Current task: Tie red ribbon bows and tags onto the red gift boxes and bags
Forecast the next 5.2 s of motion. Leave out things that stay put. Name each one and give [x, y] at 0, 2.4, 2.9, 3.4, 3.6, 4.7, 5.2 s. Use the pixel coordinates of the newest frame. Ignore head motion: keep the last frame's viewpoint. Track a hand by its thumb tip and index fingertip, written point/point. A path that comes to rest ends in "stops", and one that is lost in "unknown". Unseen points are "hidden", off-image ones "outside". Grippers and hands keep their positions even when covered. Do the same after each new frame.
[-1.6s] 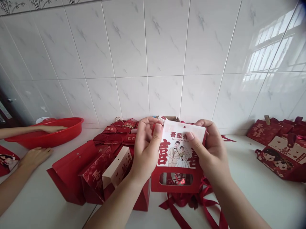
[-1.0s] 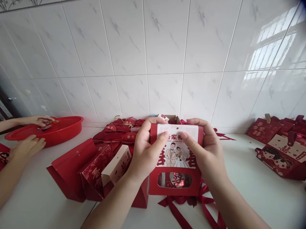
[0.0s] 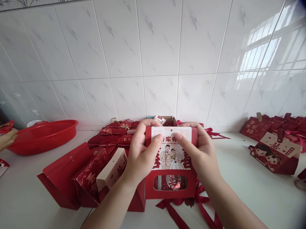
red and white windowed gift box with wedding couple print: [171, 162] hidden hidden hidden [178, 156] [204, 195] [159, 157]
gold handle strap with brass fastener: hidden hidden [179, 126] [213, 129] [224, 136] hidden [204, 171]
right hand: [177, 133]/[182, 129] [167, 131]/[168, 128] [176, 119]/[174, 115] [211, 118]/[201, 110] [227, 123]/[217, 114] [206, 160]/[206, 172] [214, 158]/[218, 158]

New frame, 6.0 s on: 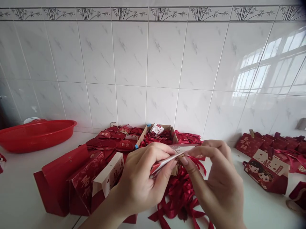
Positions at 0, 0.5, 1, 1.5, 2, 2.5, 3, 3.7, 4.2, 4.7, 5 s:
red and white windowed gift box with wedding couple print: [171, 159] [176, 168] [157, 155] [168, 158] [173, 164] [174, 168] [173, 169] [171, 166] [172, 165] [174, 165] [176, 166]
gold handle strap with brass fastener: [177, 167] [191, 188] [173, 160] [203, 147] [205, 168] [205, 168] [201, 169] [204, 182] [201, 177] [205, 180] [205, 178]
left hand: [172, 164]/[173, 162] [185, 180]/[170, 180] [159, 154]/[150, 161] [171, 164]/[163, 169] [181, 176]/[179, 181] [180, 177]/[176, 179] [183, 180]/[178, 182] [180, 185]/[180, 185] [179, 178]/[182, 181] [182, 179]/[185, 171] [182, 180]/[186, 172]
right hand: [187, 158]/[187, 157] [186, 173]/[192, 168] [174, 174]/[183, 172] [204, 158]/[201, 144] [197, 166]/[187, 163] [195, 169]/[190, 171] [198, 171]/[192, 178] [187, 194]/[180, 177] [183, 182]/[184, 175] [184, 183]/[191, 184] [183, 185]/[190, 183]

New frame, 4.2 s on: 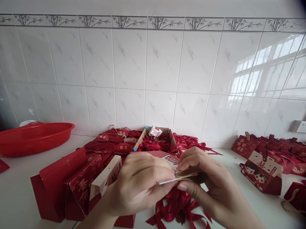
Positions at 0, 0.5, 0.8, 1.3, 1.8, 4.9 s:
red and white windowed gift box with wedding couple print: [168, 165] [170, 165] [170, 166] [170, 168] [212, 178] [214, 158]
gold handle strap with brass fastener: [195, 177] [199, 179] [198, 178] [196, 177] [222, 135] [219, 147]
left hand: [175, 178]/[177, 180] [178, 179]/[180, 171] [177, 179]/[181, 171] [175, 178]/[174, 175] [156, 155]/[147, 127] [111, 147]/[111, 143]
right hand: [179, 181]/[180, 175] [180, 183]/[185, 183] [178, 184]/[185, 182] [179, 186]/[185, 180] [219, 144]/[222, 132] [170, 132]/[169, 128]

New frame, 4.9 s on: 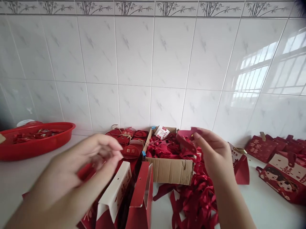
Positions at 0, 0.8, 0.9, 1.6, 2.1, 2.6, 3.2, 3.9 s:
dark red handle strap with brass fastener: [186, 139] [188, 152] [189, 152] [192, 152] [188, 154] [190, 154] [200, 161] [197, 172]
left hand: [125, 158]/[124, 152] [183, 163]/[188, 158] [184, 162]/[189, 159] [180, 159]/[191, 160] [176, 152]/[183, 157] [181, 159]/[190, 161] [190, 170]/[202, 178] [191, 165]/[194, 173]
right hand: [193, 135]/[191, 130] [191, 158]/[190, 149] [192, 158]/[192, 143] [193, 161]/[194, 158] [191, 165]/[192, 160] [196, 173]/[199, 159] [209, 171]/[209, 166] [208, 195]/[208, 141]

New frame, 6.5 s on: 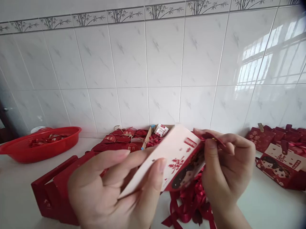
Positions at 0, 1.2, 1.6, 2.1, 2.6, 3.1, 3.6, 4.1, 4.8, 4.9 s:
dark red handle strap with brass fastener: [211, 137] [223, 127] [223, 127] [190, 161] [188, 165] [188, 138] [185, 142] [163, 150] [162, 176] [160, 176]
red and cream gift box with cartoon couple: [171, 162] [193, 162] [173, 163] [178, 164] [183, 171] [183, 152] [183, 156] [189, 169] [178, 173] [178, 172]
right hand: [207, 141]/[216, 141] [218, 127]/[225, 130] [218, 133]/[225, 131] [191, 157]/[188, 158] [189, 160]/[196, 145] [188, 140]/[201, 144] [188, 138]/[202, 144] [185, 152]/[201, 153] [188, 188]/[205, 192] [188, 186]/[203, 191]

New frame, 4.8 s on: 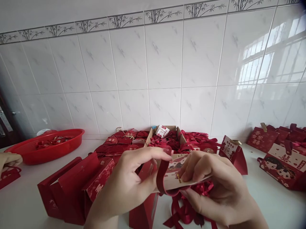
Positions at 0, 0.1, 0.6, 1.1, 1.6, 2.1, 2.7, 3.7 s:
dark red handle strap with brass fastener: [161, 176] [160, 176] [166, 179] [168, 182] [173, 196] [187, 202] [179, 188] hidden
red and cream gift box with cartoon couple: [177, 173] [177, 172] [182, 170] [179, 167] [179, 163] [189, 164] [193, 164] hidden
left hand: [161, 167]/[172, 160] [164, 166]/[173, 164] [172, 168]/[179, 167] [172, 175]/[179, 176] [172, 186]/[182, 165] [180, 192]/[189, 169] [168, 184]/[182, 167] [131, 145]/[126, 130]
right hand: [187, 188]/[202, 192] [187, 186]/[200, 191] [185, 180]/[198, 184] [185, 177]/[194, 178] [192, 182]/[200, 193] [201, 186]/[219, 202] [195, 180]/[213, 183] unknown

